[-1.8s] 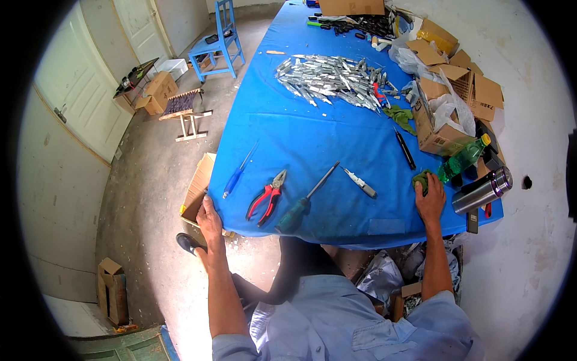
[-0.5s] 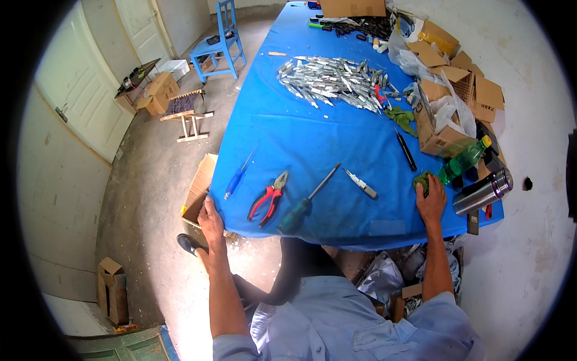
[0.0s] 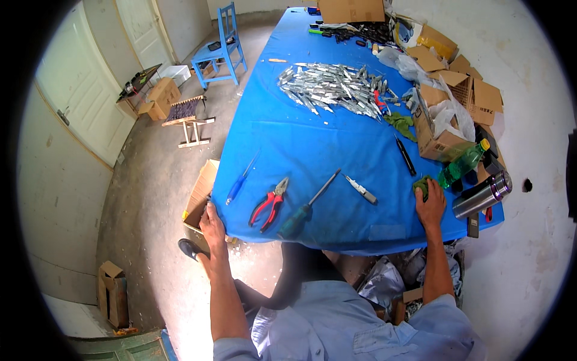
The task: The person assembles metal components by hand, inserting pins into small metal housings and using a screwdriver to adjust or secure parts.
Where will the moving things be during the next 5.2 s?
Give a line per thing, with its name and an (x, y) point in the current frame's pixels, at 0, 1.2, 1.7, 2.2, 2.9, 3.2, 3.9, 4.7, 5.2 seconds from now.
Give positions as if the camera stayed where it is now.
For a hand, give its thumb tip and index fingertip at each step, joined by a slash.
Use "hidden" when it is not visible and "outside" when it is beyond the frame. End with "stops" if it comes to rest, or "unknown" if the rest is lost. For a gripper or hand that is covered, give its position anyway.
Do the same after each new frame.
left hand: (208, 202)/(213, 207) (211, 205)/(214, 209) (187, 261)/(196, 264) (184, 259)/(193, 259) (185, 226)/(195, 230) (201, 198)/(201, 197) (209, 190)/(212, 196) (277, 222)/(268, 209) (293, 222)/(289, 208)

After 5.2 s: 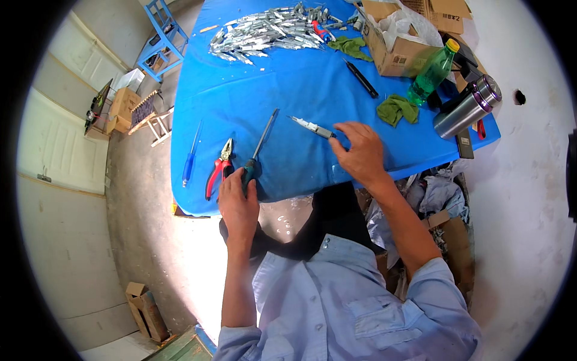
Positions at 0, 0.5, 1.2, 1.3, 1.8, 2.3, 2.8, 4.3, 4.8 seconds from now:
gray cylindrical metal component: (325, 133) (330, 141) (316, 202) (315, 205) (304, 210) (304, 217) (303, 223) (294, 219) (296, 227)
white plastic piece with metal pin: (307, 125) (312, 126) (299, 200) (299, 202) (290, 212) (291, 218) (288, 226) (283, 221) (284, 228)
left hand: (250, 183)/(242, 170) (252, 182)/(242, 168) (292, 206)/(294, 187) (290, 211)/(292, 194) (288, 223)/(284, 205) (285, 225)/(286, 209) (284, 234)/(281, 218) (283, 229)/(280, 225) (284, 234)/(279, 231)
right hand: (335, 140)/(339, 129) (326, 143)/(328, 141) (318, 195)/(315, 213) (314, 200)/(309, 212) (304, 218)/(298, 202) (305, 221)/(302, 220) (303, 233)/(300, 219) (295, 224)/(295, 215) (296, 234)/(293, 220)

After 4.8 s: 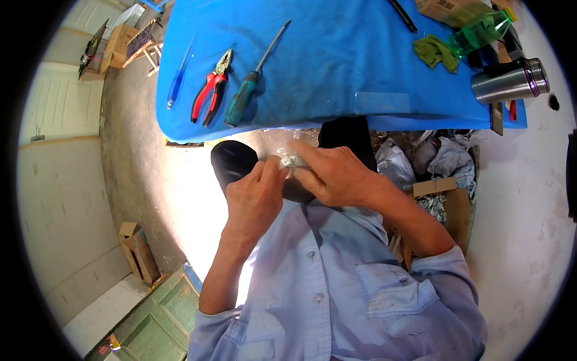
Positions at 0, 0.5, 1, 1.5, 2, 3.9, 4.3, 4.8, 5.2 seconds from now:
gray cylindrical metal component: (301, 162) (302, 170) (292, 156) (309, 152) (303, 166) (303, 173) stops
white plastic piece with metal pin: (285, 162) (286, 172) (281, 163) (254, 169) (276, 165) (270, 183) stops
left hand: (285, 170)/(278, 166) (284, 179)/(277, 169) (283, 176)/(281, 172) (262, 169)/(259, 166) (286, 165)/(283, 163) (278, 182)/(277, 173) stops
right hand: (300, 171)/(298, 154) (299, 182)/(305, 174) (293, 166)/(301, 157) (303, 163)/(306, 147) (301, 172)/(300, 156) (300, 179)/(301, 168) (301, 183)/(301, 170) stops

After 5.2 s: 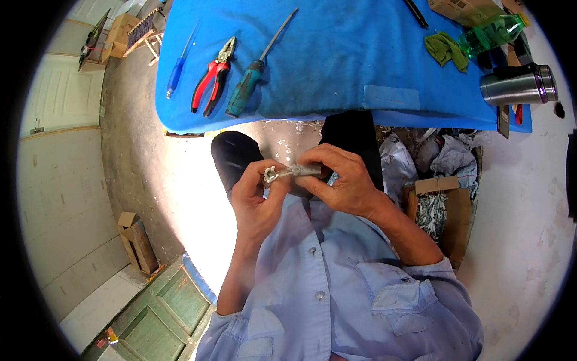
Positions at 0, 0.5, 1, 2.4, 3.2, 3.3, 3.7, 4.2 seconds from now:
gray cylindrical metal component: (307, 170) (309, 168) (305, 167) (363, 136) (397, 122) (398, 121) (377, 122) (354, 125)
white plastic piece with metal pin: (270, 175) (273, 181) (271, 184) (299, 99) (365, 37) stops
left hand: (283, 174)/(280, 166) (284, 176)/(280, 169) (280, 179)/(276, 172) (302, 105)/(297, 86) (347, 47)/(343, 32) (325, 61)/(322, 47) (268, 99)/(260, 86) (210, 119)/(200, 108)
right hand: (302, 180)/(303, 161) (301, 177)/(306, 163) (303, 175)/(304, 159) (357, 142)/(371, 129) (391, 127)/(397, 112) (390, 125)/(393, 112) (375, 126)/(368, 116) (352, 131)/(345, 121)

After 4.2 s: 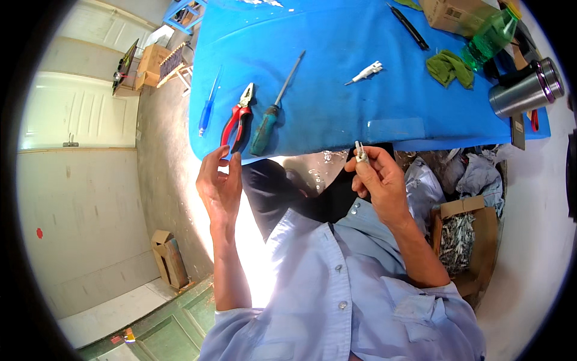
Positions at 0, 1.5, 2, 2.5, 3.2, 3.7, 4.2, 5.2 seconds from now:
red and black pliers: (240, 114) (227, 126) (302, 194) (307, 198) (307, 201) (307, 204) (303, 196) (295, 208)
gray cylindrical metal component: (362, 158) (355, 166) (347, 171) (344, 177) (339, 184) (337, 185) (340, 181) (343, 182)
left hand: (237, 156)/(228, 147) (228, 142)/(226, 140) (311, 212)/(316, 198) (308, 213)/(307, 193) (308, 213)/(303, 195) (312, 225)/(309, 201) (296, 206)/(293, 189) (297, 218)/(288, 196)
right hand: (360, 163)/(355, 154) (351, 173)/(348, 160) (341, 176)/(341, 160) (335, 182)/(335, 166) (332, 189)/(332, 171) (328, 189)/(327, 175) (332, 186)/(328, 177) (338, 190)/(334, 174)

